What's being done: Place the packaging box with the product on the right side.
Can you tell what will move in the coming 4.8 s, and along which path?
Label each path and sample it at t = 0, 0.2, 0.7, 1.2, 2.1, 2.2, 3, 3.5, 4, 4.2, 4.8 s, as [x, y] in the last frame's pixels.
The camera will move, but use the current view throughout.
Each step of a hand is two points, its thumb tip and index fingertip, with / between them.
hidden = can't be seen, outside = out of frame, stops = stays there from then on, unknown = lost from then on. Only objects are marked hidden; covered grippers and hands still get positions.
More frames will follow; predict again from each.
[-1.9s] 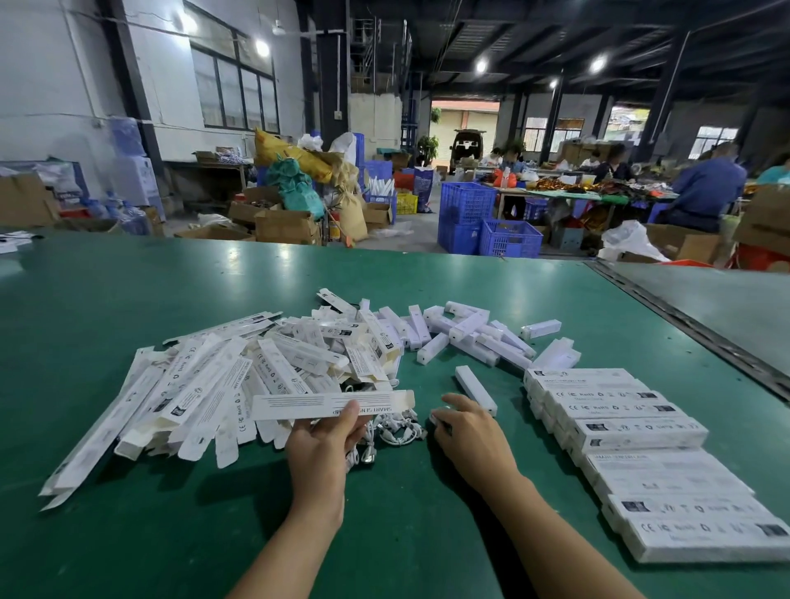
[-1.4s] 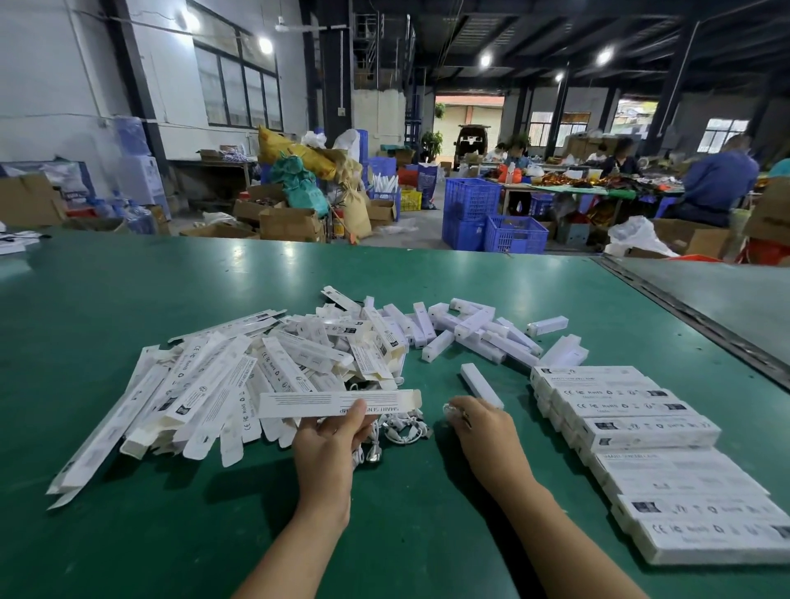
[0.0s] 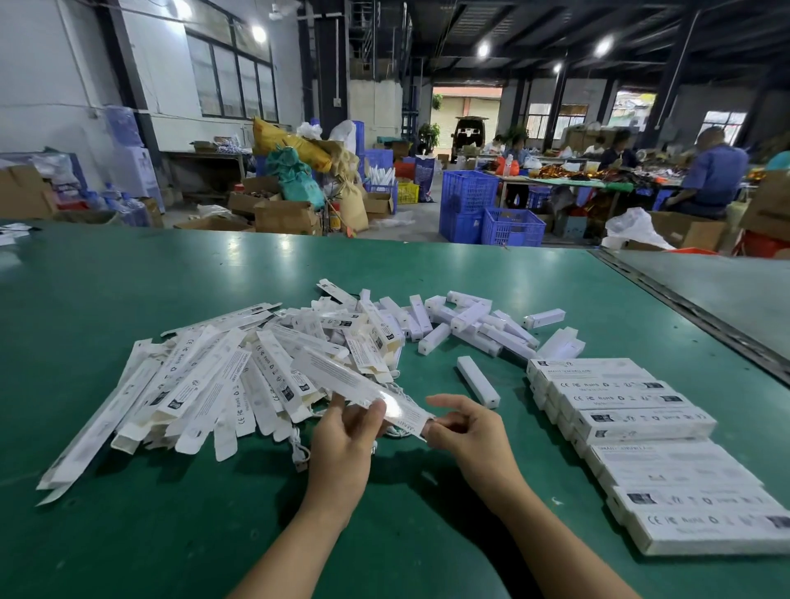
long white printed packaging box: [362, 389] [368, 388] [383, 377] [375, 376] [379, 374] [375, 371] [387, 381] [397, 378] [418, 373] [425, 392] [416, 441]
left hand: [380, 402]/[377, 390] [379, 403]/[363, 372] [414, 426]/[399, 373] [407, 417]/[397, 374] [390, 407]/[402, 386] [393, 410]/[402, 387] [410, 415]/[409, 386] [404, 420]/[412, 400] [415, 435]/[429, 395] [452, 467]/[393, 365] [399, 426]/[363, 373]
right hand: [420, 431]/[424, 403] [410, 438]/[418, 430] [419, 421]/[427, 425] [416, 428]/[408, 422] [401, 426]/[406, 397] [403, 422]/[411, 398] [411, 421]/[416, 411] [404, 424]/[421, 396] [404, 428]/[407, 415] [436, 450]/[413, 440] [454, 487]/[426, 484]

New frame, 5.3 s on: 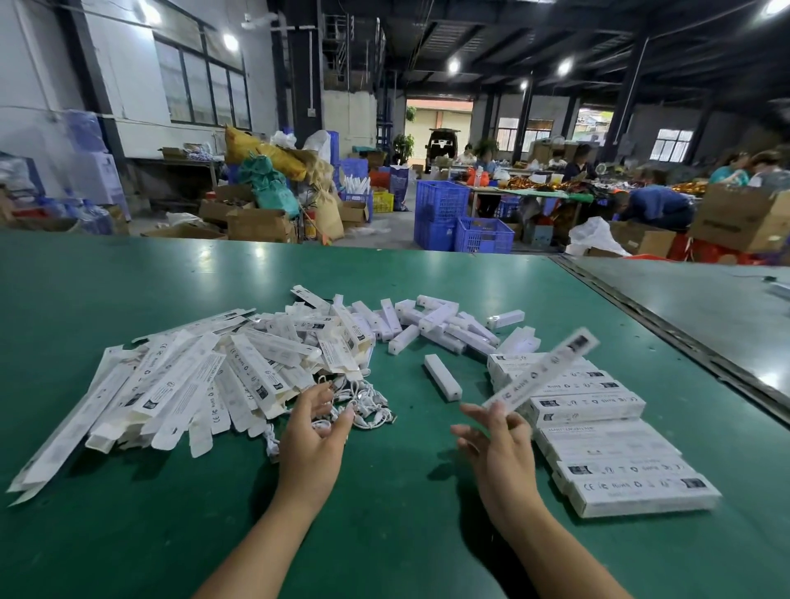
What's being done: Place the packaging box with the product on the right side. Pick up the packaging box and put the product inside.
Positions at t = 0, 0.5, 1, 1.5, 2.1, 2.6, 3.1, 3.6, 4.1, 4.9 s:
long white printed packaging box: [541, 374] [575, 424] [602, 420] stops
long white printed packaging box: [260, 367] [260, 367] [260, 367] [260, 367] [260, 367] [261, 369] [317, 342] [461, 372] [429, 387] [363, 437]
left hand: [348, 412]/[334, 387] [348, 415]/[334, 387] [348, 414]/[335, 388] [346, 416]/[334, 388] [287, 409]/[252, 383] [294, 414]/[281, 388] [338, 409]/[316, 360] [443, 487]/[438, 409] [411, 443]/[418, 428] [349, 402]/[362, 392]
right hand: [495, 399]/[488, 407] [530, 418]/[518, 432] [532, 426]/[514, 422] [515, 428]/[518, 415] [433, 447]/[429, 446] [424, 453]/[422, 456] [427, 447]/[423, 447] [450, 408]/[412, 418] [438, 427]/[416, 437] [403, 472]/[385, 459]

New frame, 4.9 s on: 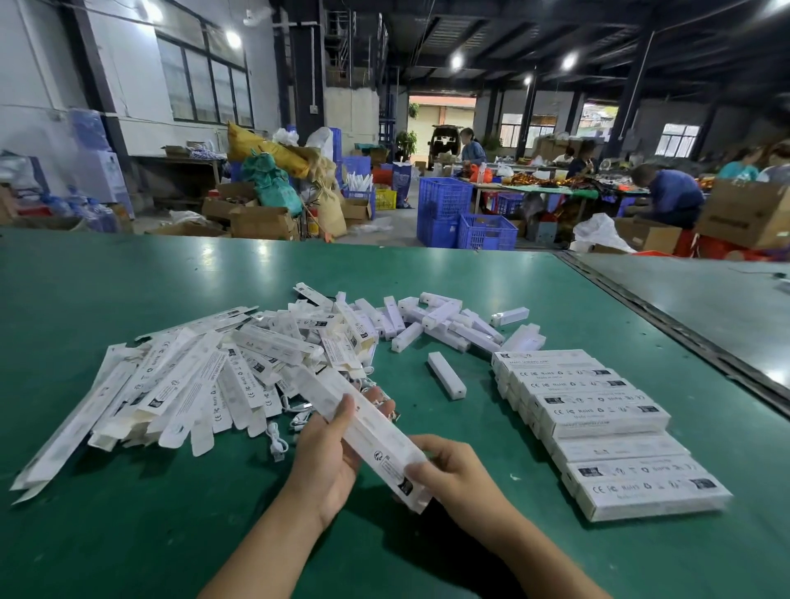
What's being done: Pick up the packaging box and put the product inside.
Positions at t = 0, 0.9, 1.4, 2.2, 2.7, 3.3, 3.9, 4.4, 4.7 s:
long white printed packaging box: [367, 435] [407, 386] [388, 377] [396, 378] [388, 378] [389, 377] [402, 389] [398, 417] [379, 419]
left hand: [352, 399]/[365, 389] [430, 463]/[423, 401] [414, 442]/[405, 397] [402, 424]/[405, 396] [401, 428]/[403, 396] [402, 430]/[402, 401] [416, 451]/[415, 413] [334, 403]/[380, 393] [398, 435]/[399, 425]
right hand: [407, 470]/[389, 457] [437, 418]/[405, 415] [419, 449]/[425, 450] [410, 445]/[418, 432] [418, 439]/[418, 434] [416, 442]/[417, 441] [427, 448]/[424, 414] [419, 447]/[423, 416] [407, 452]/[400, 431]

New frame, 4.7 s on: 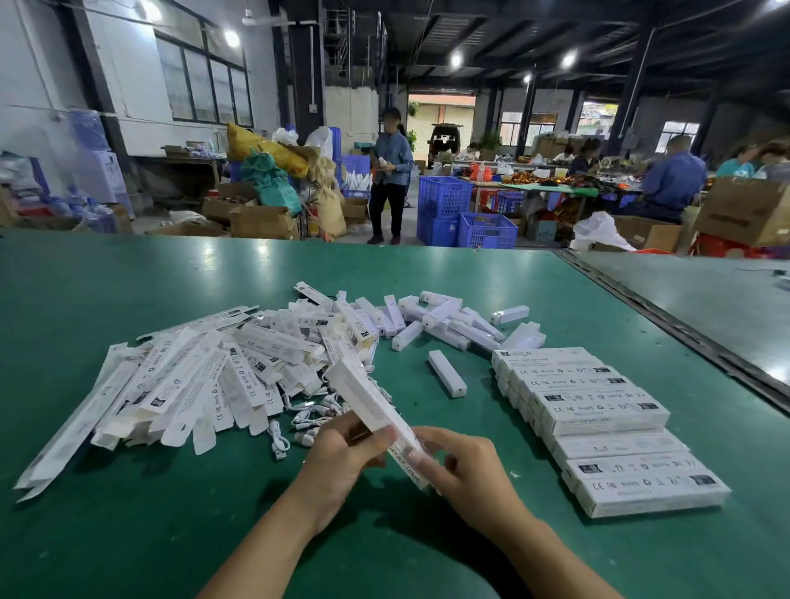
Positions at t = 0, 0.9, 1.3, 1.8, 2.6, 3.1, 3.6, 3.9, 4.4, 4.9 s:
long white printed packaging box: [380, 417] [328, 398] [321, 395] [315, 397] [324, 399] [345, 405] [348, 408] [360, 414] [268, 396] [270, 396]
small white light bar: [447, 373] [451, 378] [451, 382] [430, 397] [432, 395] [426, 405] hidden hidden hidden hidden
left hand: [399, 433]/[400, 423] [335, 391]/[337, 397] [330, 387]/[332, 391] [327, 388]/[332, 394] [344, 395]/[346, 390] [362, 403]/[361, 393] [367, 407]/[369, 398] [380, 415]/[390, 412] [297, 382]/[302, 391] [296, 383]/[300, 395]
right hand: [408, 450]/[401, 429] [457, 393]/[460, 375] [472, 392]/[472, 388] [454, 402]/[452, 400] [460, 394]/[449, 392] [431, 407]/[435, 413] [423, 458]/[393, 417] [423, 475]/[389, 436] [378, 422]/[379, 407] [370, 434]/[385, 430]

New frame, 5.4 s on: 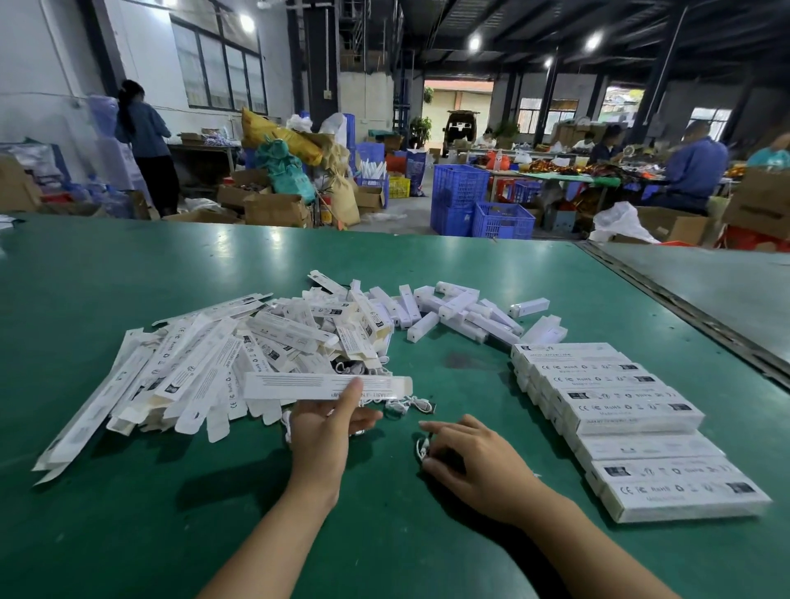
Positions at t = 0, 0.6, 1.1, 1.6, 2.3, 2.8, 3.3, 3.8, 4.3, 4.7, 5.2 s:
long white printed packaging box: [326, 387] [329, 390] [335, 392] [361, 400] [367, 396] [366, 397] [376, 388] [403, 380] [393, 380] [397, 381] [406, 387]
coiled white cable: [423, 447] [429, 455] [438, 425] [445, 417] [441, 417] hidden hidden hidden hidden hidden hidden
left hand: [355, 382]/[359, 394] [357, 384]/[356, 401] [364, 389]/[365, 408] [392, 402]/[395, 400] [397, 403]/[396, 397] [399, 405]/[394, 402] [389, 399]/[394, 407] [430, 428]/[411, 371] [409, 412]/[408, 384] [411, 413]/[415, 388] [413, 414]/[422, 389]
right hand: [424, 461]/[432, 461] [419, 474]/[417, 430] [432, 434]/[437, 418] [433, 424]/[446, 411] [436, 430]/[435, 424] [436, 426]/[432, 433] [429, 433]/[449, 423] [424, 432]/[446, 434] [416, 444]/[414, 414] [423, 434]/[420, 415] [433, 425]/[433, 415]

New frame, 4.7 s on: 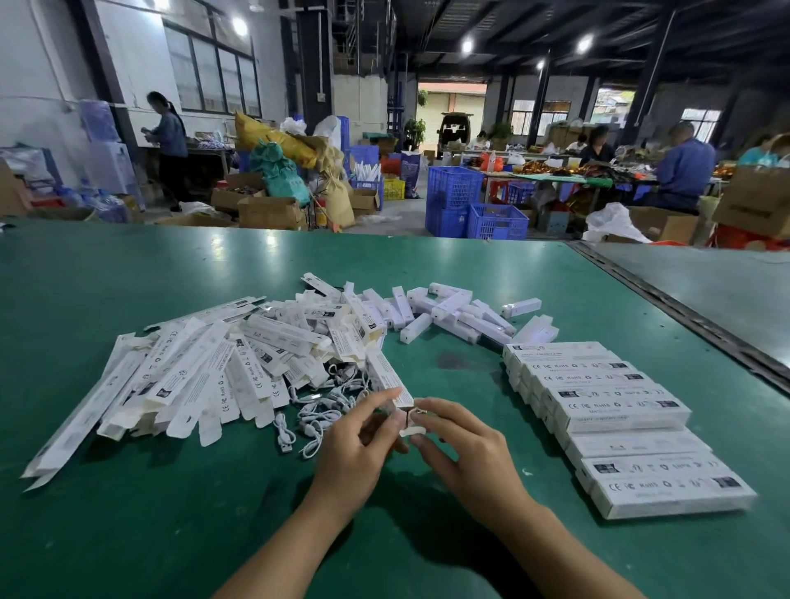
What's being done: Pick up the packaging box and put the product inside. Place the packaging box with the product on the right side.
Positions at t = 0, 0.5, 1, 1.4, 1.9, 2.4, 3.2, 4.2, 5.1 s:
long white printed packaging box: [388, 382] [397, 388] [407, 388] [412, 398] [433, 367] [407, 428] [604, 408] [645, 431] [645, 431]
left hand: [402, 414]/[406, 388] [404, 414]/[413, 390] [409, 423]/[418, 395] [419, 429]/[422, 405] [420, 437]/[433, 403] [386, 400]/[354, 349] [392, 417]/[380, 376] [395, 421]/[382, 382] [282, 412]/[255, 394]
right hand: [414, 434]/[411, 415] [424, 425]/[425, 415] [423, 430]/[423, 424] [422, 430]/[433, 418] [422, 426]/[415, 410] [455, 482]/[413, 458] [539, 422]/[532, 414] [565, 429]/[537, 425] [508, 425]/[500, 420]

